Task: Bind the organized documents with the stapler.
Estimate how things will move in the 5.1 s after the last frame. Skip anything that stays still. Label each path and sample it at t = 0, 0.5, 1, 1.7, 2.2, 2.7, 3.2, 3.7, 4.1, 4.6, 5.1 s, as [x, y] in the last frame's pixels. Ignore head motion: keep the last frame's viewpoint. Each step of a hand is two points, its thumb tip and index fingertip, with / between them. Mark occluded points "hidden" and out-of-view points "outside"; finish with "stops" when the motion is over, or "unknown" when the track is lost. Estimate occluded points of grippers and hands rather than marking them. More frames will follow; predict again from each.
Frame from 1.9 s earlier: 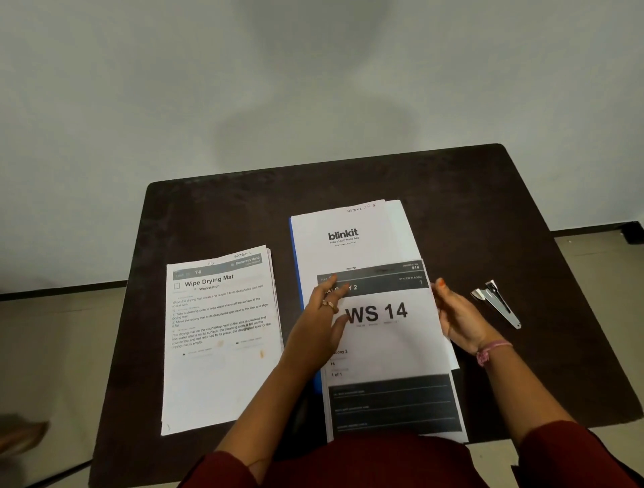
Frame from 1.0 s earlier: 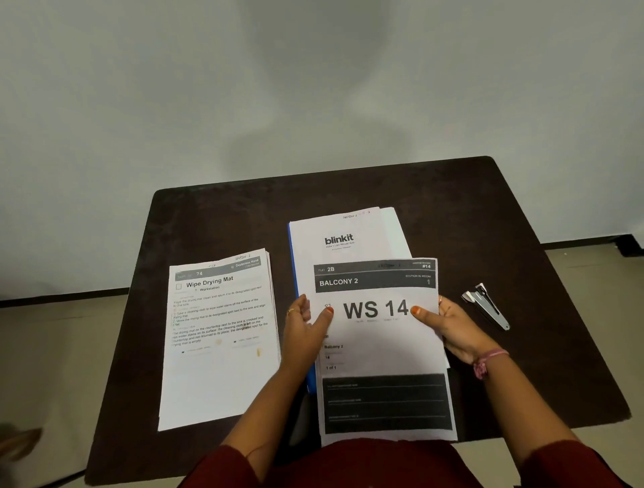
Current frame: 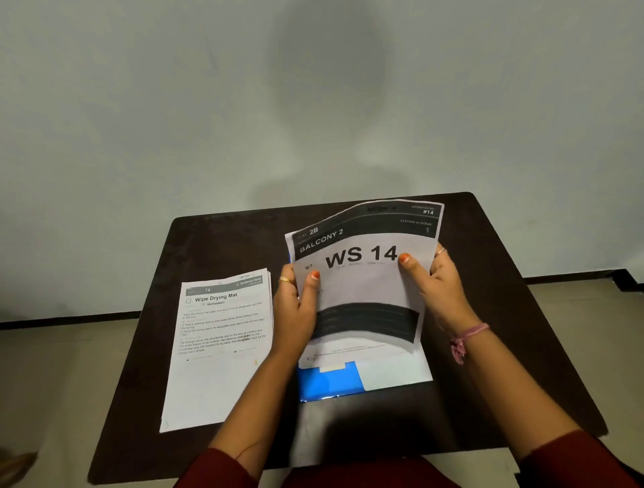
WS 14 paper set: [362, 282] [363, 275] [365, 268] [385, 349] [389, 357] stops
silver stapler: [470, 324] [470, 324] [470, 324] [470, 324] [470, 324] [464, 318] [390, 278] [357, 289] [347, 293] stops
left hand: [316, 273]/[310, 260] [318, 275]/[311, 263] [320, 264]/[319, 254] [341, 319]/[348, 322] [336, 309]/[346, 309] [334, 307]/[341, 309] [340, 313]/[336, 307] [339, 310]/[336, 307] [342, 312]/[330, 309] [344, 305]/[339, 307] [348, 306]/[337, 307]
right hand: [403, 256]/[409, 238] [405, 263]/[418, 241] [409, 245]/[416, 232] [415, 302]/[409, 299] [414, 311]/[412, 307] [459, 324]/[469, 309] [386, 284]/[378, 270] [358, 292]/[346, 286] [345, 296]/[337, 294] stops

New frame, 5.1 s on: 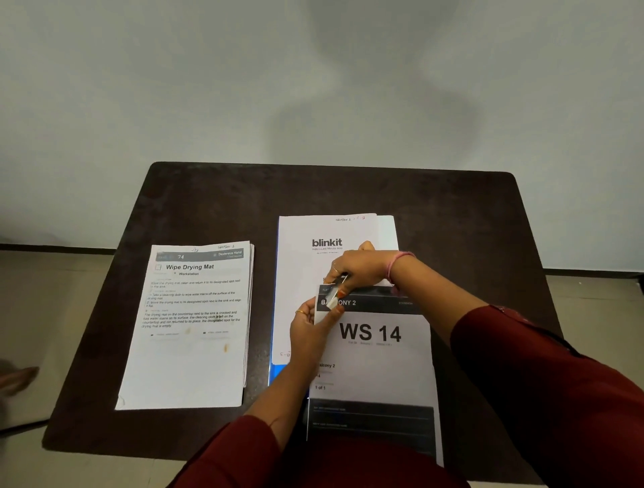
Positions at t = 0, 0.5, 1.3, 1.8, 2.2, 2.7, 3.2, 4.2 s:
WS 14 paper set: [372, 369] [372, 368] [361, 360] [289, 356] [209, 329] [192, 322] stops
blinkit paper set: [319, 277] [319, 277] [319, 277] [319, 277] [319, 277] [319, 277] [319, 277] [324, 298]
silver stapler: [337, 289] [445, 278] [479, 325] stops
left hand: [337, 305]/[325, 301] [321, 304]/[324, 306] [303, 305]/[311, 304] [217, 303]/[224, 303] [144, 361]/[152, 356] [132, 352]/[136, 345] [138, 324]/[127, 305] [280, 325]/[282, 328]
right hand: [334, 289]/[325, 285] [440, 286]/[445, 269] [405, 321]/[417, 295] [339, 356]/[337, 339] [252, 333]/[249, 323] [215, 331]/[232, 315] [282, 325]/[307, 309] [371, 301]/[388, 297]

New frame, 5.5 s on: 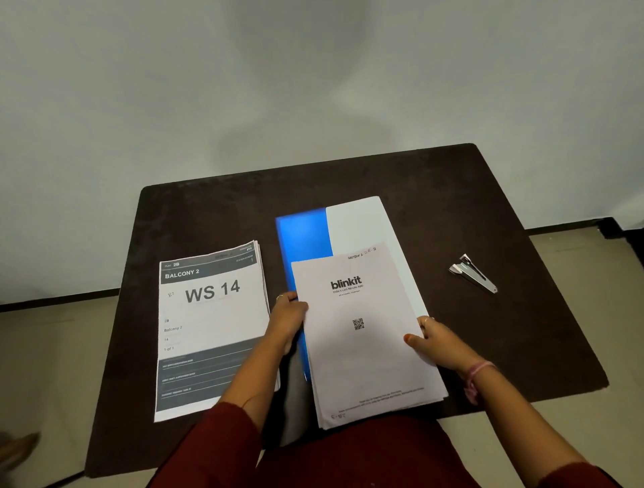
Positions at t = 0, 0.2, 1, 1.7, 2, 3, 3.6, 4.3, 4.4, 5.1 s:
left hand: [308, 309]/[311, 302] [306, 308]/[305, 295] [312, 320]/[314, 303] [339, 304]/[343, 279] [338, 318]/[343, 301] [359, 298]/[349, 296] [364, 304]/[344, 273] [357, 303]/[340, 299] [353, 296]/[341, 296] [360, 299]/[345, 283]
right hand: [403, 336]/[412, 338] [401, 334]/[415, 331] [382, 256]/[371, 254] [383, 300]/[378, 300] [383, 257]/[379, 247] [378, 266]/[376, 263] [383, 259]/[380, 263] [385, 246]/[376, 248] [386, 245]/[376, 248] [382, 258]/[378, 250]

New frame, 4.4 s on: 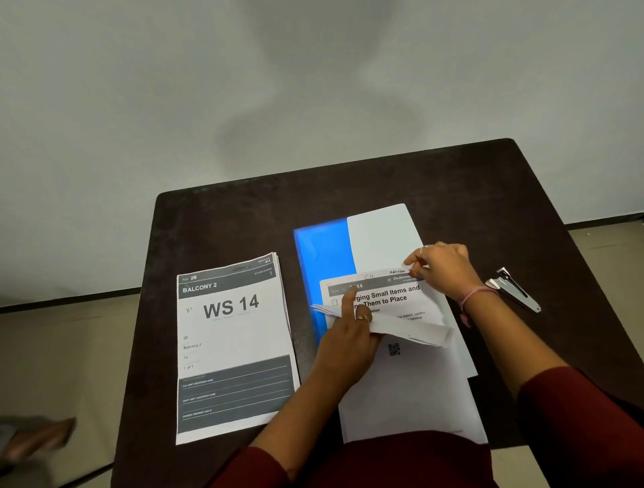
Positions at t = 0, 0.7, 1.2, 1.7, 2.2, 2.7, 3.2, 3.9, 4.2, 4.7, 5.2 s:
blinkit paper set: [393, 349] [395, 350] [395, 348] [396, 349] [397, 350] [395, 348] [393, 343] [392, 232] [388, 253] [383, 267] [387, 260]
left hand: [381, 320]/[367, 315] [389, 325]/[372, 303] [390, 324]/[370, 281] [383, 321]/[367, 295] [391, 324]/[380, 286] [387, 318]/[359, 269] [352, 328]/[321, 320] [348, 252]/[346, 243] [347, 253]/[331, 241] [346, 272]/[326, 258] [345, 267]/[331, 258]
right hand: [416, 260]/[404, 262] [411, 273]/[405, 263] [422, 307]/[411, 303] [444, 291]/[423, 311] [403, 281]/[406, 258] [451, 279]/[422, 299] [431, 335]/[427, 322] [445, 229]/[447, 216] [442, 231]/[449, 212] [443, 248]/[441, 228] [445, 248]/[437, 233]

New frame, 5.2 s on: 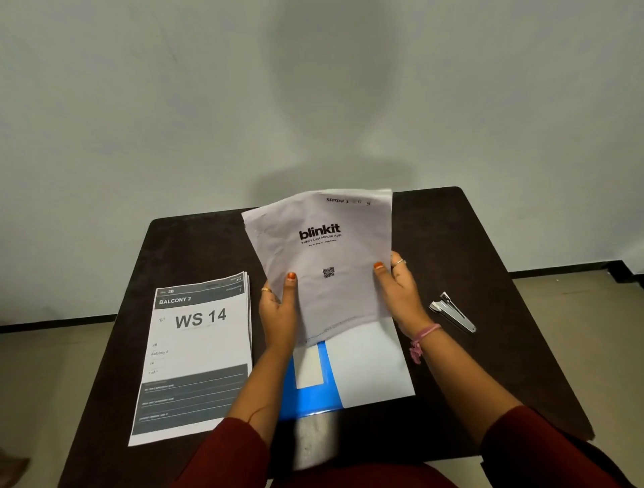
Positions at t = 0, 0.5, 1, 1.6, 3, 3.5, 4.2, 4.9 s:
blinkit paper set: [329, 273] [355, 348] [358, 361] [363, 360] [365, 358] stops
silver stapler: [455, 312] [455, 312] [455, 312] [455, 312] [447, 306] [422, 282] [331, 287] [319, 288]
left hand: [292, 276]/[284, 270] [320, 344]/[321, 341] [316, 322]/[319, 329] [315, 328]/[314, 326] [309, 305]/[315, 303] [311, 307]/[311, 303] [311, 303]/[313, 301] [317, 297]/[314, 297]
right hand: [376, 264]/[372, 252] [397, 336]/[390, 333] [402, 355]/[391, 346] [352, 275]/[344, 270] [437, 318]/[449, 291] [415, 277]/[417, 275] [330, 291]/[323, 282] [315, 291]/[316, 289]

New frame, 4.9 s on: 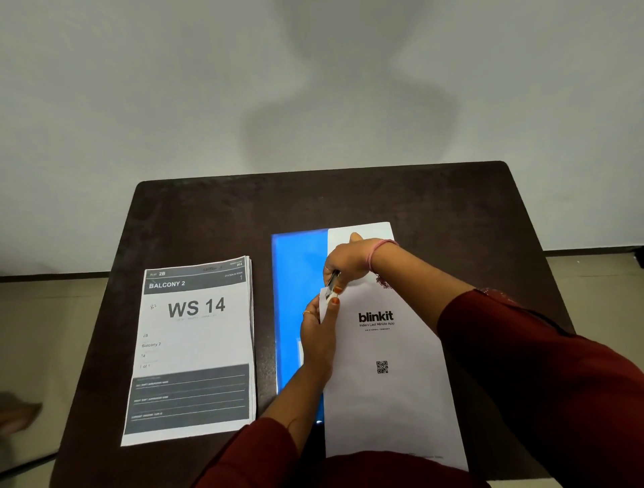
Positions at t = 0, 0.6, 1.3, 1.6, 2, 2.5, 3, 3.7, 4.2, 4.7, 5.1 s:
blinkit paper set: [382, 367] [382, 367] [383, 368] [384, 368] [380, 367] [316, 359] [204, 340] [188, 338] [187, 340] [192, 343] [249, 323]
silver stapler: [333, 283] [338, 286] [466, 301] [466, 301] [467, 307] stops
left hand: [331, 297]/[327, 293] [337, 302]/[324, 293] [337, 317]/[332, 309] [332, 361]/[334, 355] [326, 364]/[326, 354] [259, 365]/[261, 353] [153, 377]/[151, 369] [147, 366]/[137, 360] [152, 364]/[152, 361] [154, 368]/[159, 358] [209, 352]/[214, 338]
right hand: [329, 288]/[328, 283] [337, 287]/[326, 278] [460, 301]/[475, 297] [458, 309]/[484, 299] [442, 326]/[453, 306] [365, 354]/[366, 336] [253, 334]/[260, 321] [218, 341]/[260, 323] [204, 336]/[224, 333] [219, 347]/[234, 329] [284, 324]/[295, 304]

